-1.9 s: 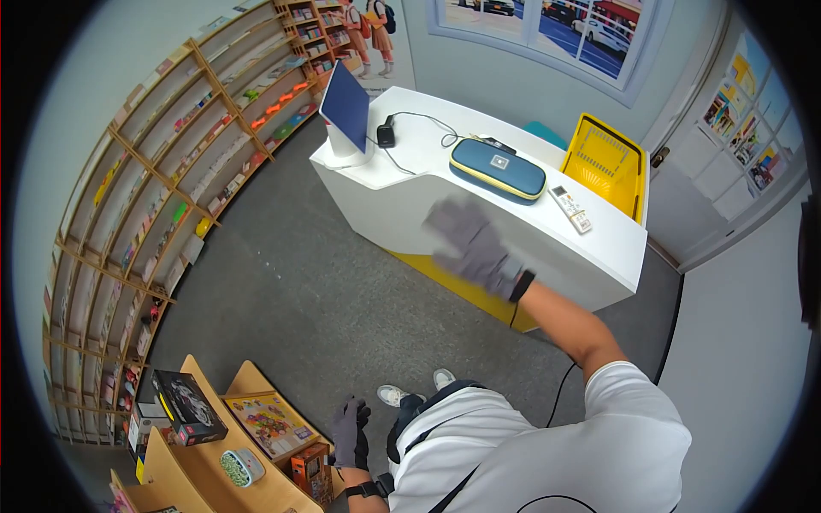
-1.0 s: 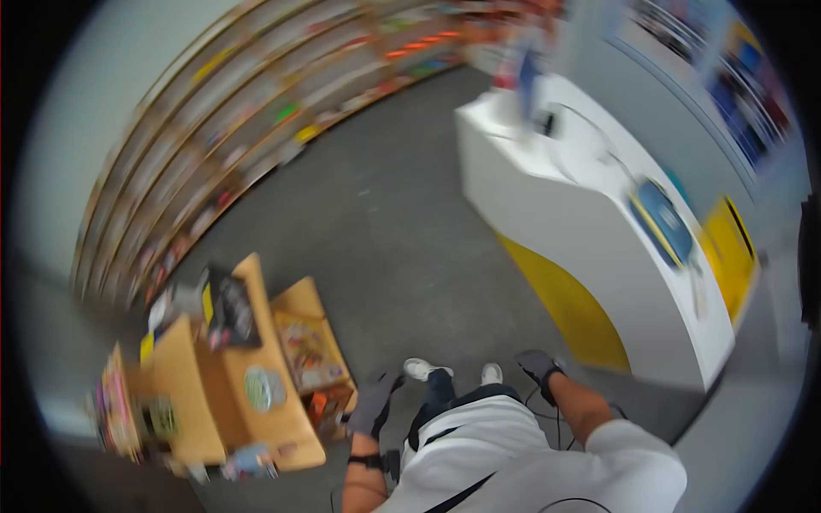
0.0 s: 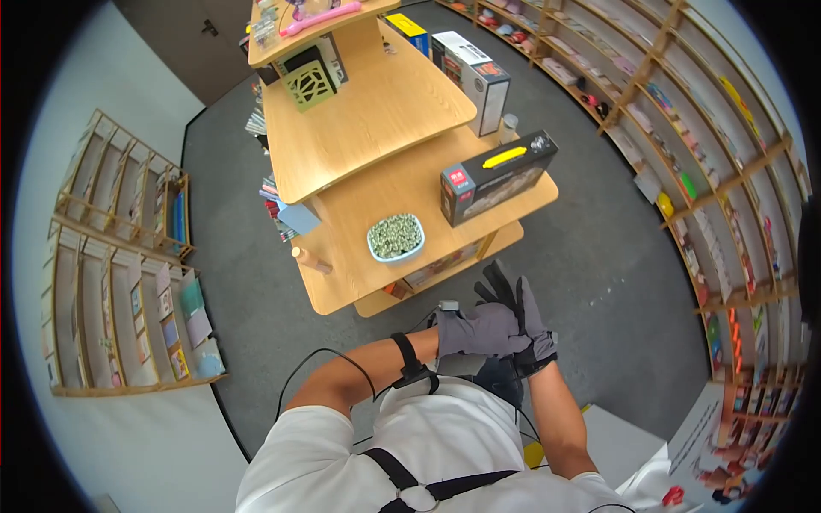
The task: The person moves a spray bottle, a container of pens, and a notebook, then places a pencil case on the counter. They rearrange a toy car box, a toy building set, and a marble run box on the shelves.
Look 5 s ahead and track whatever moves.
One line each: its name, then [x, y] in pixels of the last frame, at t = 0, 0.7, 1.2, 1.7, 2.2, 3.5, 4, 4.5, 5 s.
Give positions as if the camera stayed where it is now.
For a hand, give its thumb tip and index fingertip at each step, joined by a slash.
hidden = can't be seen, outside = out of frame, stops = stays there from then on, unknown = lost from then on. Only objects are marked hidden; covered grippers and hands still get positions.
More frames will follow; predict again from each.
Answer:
black sports car box with yellow handle: [498, 177] [498, 177] [498, 177] [498, 177] [498, 177] [498, 177] [499, 174] [513, 170] [517, 101]
left hand: [527, 343]/[502, 342] [649, 219]/[635, 233] [645, 134]/[641, 152] [612, 113]/[615, 133] [584, 293]/[595, 307] [578, 261]/[554, 274] [451, 189]/[444, 152] [478, 185]/[468, 153] [459, 121]/[451, 59]
right hand: [517, 275]/[490, 268] [650, 195]/[643, 186] [648, 108]/[638, 95] [613, 106]/[607, 107] [645, 202]/[646, 212] [624, 193]/[622, 196] [558, 157]/[534, 125] [565, 154]/[545, 124] [583, 87]/[558, 44]

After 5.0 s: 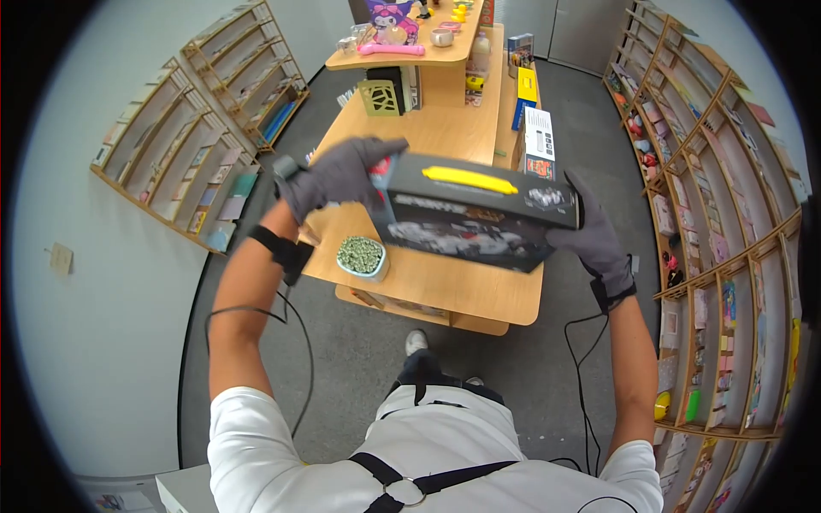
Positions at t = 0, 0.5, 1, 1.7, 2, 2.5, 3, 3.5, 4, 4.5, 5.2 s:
black sports car box with yellow handle: [471, 212] [379, 131] [383, 139] [393, 143] [394, 143] [395, 142] [400, 137] stops
left hand: [371, 203]/[405, 145] [301, 128]/[322, 85] [316, 134]/[319, 109] [342, 176]/[337, 171] [341, 178]/[334, 172] [340, 174]/[333, 167] [347, 198]/[328, 175] [300, 338]/[304, 332] [270, 384]/[272, 377] [243, 380]/[247, 375] [212, 295]/[216, 294]
right hand: [552, 236]/[567, 174] [430, 127]/[444, 83] [434, 166]/[447, 145] [428, 186]/[449, 162] [429, 187]/[450, 166] [433, 187]/[449, 165] [444, 224]/[473, 208] [406, 457]/[419, 451] [394, 384]/[404, 386] [320, 355]/[338, 347] [284, 302]/[297, 298]

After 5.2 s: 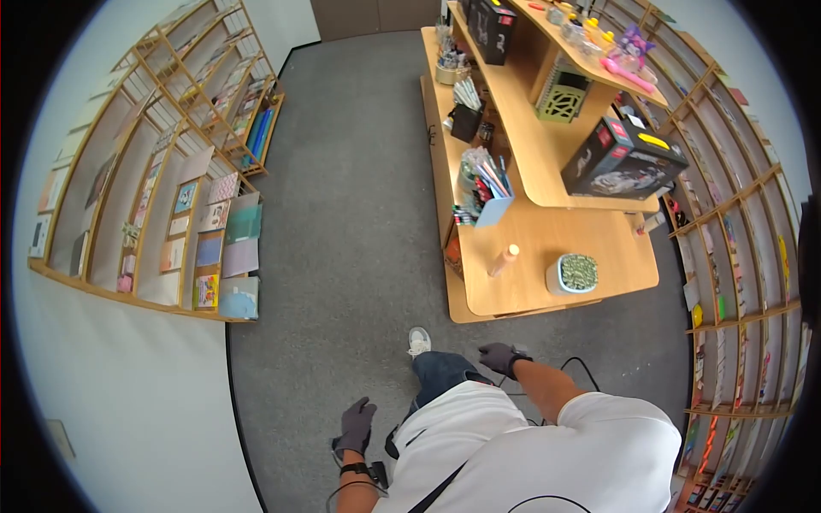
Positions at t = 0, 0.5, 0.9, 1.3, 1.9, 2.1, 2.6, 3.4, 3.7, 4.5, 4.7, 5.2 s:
orange parking garage toy box: [453, 250] [453, 250] [453, 250] [469, 267] [464, 275] [433, 287] [287, 249] [447, 117] [477, 120] [473, 106] [485, 106] [517, 130]
left hand: [373, 407]/[367, 400] [336, 388]/[332, 383] [323, 409]/[319, 405] [343, 457]/[340, 455] [351, 461]/[348, 458] [344, 456]/[341, 453] [282, 366]/[278, 353] [304, 327]/[307, 324] [304, 300]/[308, 301] [277, 221]/[279, 225] [285, 218]/[286, 223] [345, 150]/[348, 152]
right hand: [479, 362]/[480, 350] [467, 361]/[472, 350] [455, 399]/[466, 386] [516, 329]/[519, 316] [488, 323]/[495, 317] [457, 331]/[468, 323] [353, 309]/[353, 295] [484, 188]/[524, 130] [513, 154]/[544, 105] [513, 155]/[555, 132] [520, 166]/[564, 175] [499, 189]/[526, 198]

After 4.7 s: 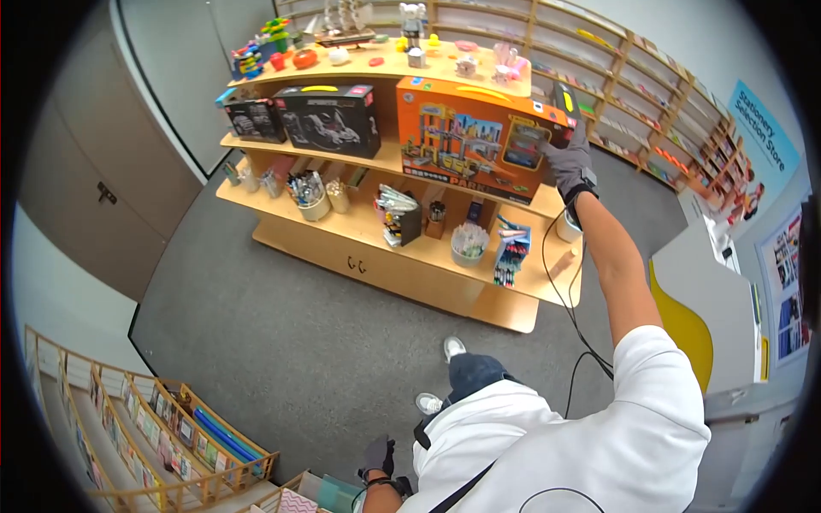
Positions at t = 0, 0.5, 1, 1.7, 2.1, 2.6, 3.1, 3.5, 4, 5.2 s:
left hand: [388, 441]/[390, 444] [366, 324]/[362, 326] [417, 155]/[412, 152] [375, 181]/[371, 177] [326, 385]/[327, 384] [279, 366]/[279, 368] [284, 151]/[281, 147] [297, 146]/[298, 136] [296, 149]/[299, 139] [212, 290]/[212, 298]
right hand: [549, 144]/[574, 121] [526, 185]/[538, 172] [523, 190]/[532, 183] [525, 202]/[544, 189] [394, 282]/[391, 269] [329, 231]/[347, 211] [356, 146]/[385, 140] [355, 149]/[379, 137] [355, 151]/[378, 140] [300, 313]/[317, 319]

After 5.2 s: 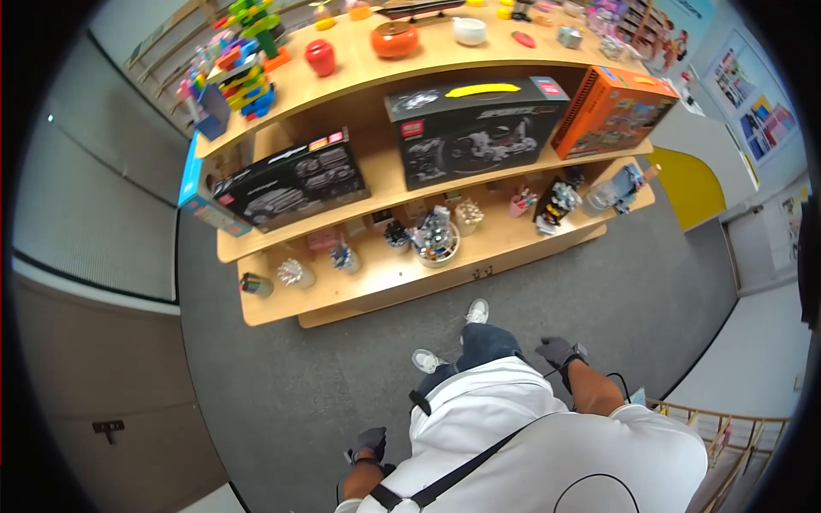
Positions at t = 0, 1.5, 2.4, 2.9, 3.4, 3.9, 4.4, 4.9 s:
left hand: [383, 423]/[387, 429] [270, 234]/[252, 222] [272, 241]/[254, 227] [273, 243]/[251, 228] [272, 248]/[250, 234] [360, 272]/[357, 258] [570, 202]/[553, 175] [593, 158]/[565, 143]
right hand: [536, 349]/[542, 340] [346, 204]/[364, 171] [345, 212]/[363, 178] [345, 214]/[363, 180] [354, 214]/[375, 181] [477, 285]/[482, 267] [622, 304]/[628, 295] [664, 198]/[670, 192]

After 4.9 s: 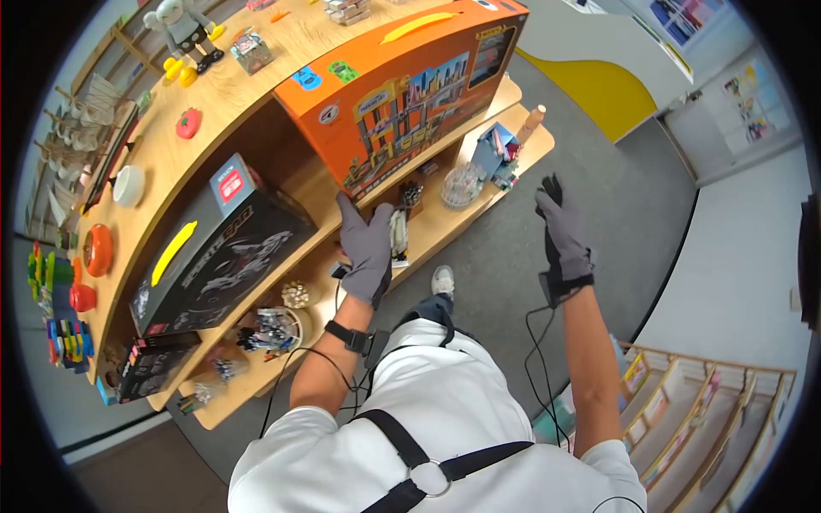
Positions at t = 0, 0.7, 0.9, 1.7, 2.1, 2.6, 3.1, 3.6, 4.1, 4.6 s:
left hand: [388, 202]/[348, 190] [370, 182]/[354, 182] [367, 185]/[352, 190] [369, 186]/[349, 187] [367, 200]/[329, 182] [377, 208]/[347, 195] [488, 318]/[474, 326] [527, 270]/[513, 273] [553, 211]/[552, 222] [586, 173]/[589, 184]
right hand: [539, 191]/[552, 171] [486, 109]/[483, 99] [484, 111]/[480, 101] [483, 109]/[477, 98] [483, 110]/[479, 99] [508, 110]/[506, 86] [583, 340]/[583, 339] [604, 308]/[599, 307] [626, 223]/[622, 221] [627, 193]/[624, 189]

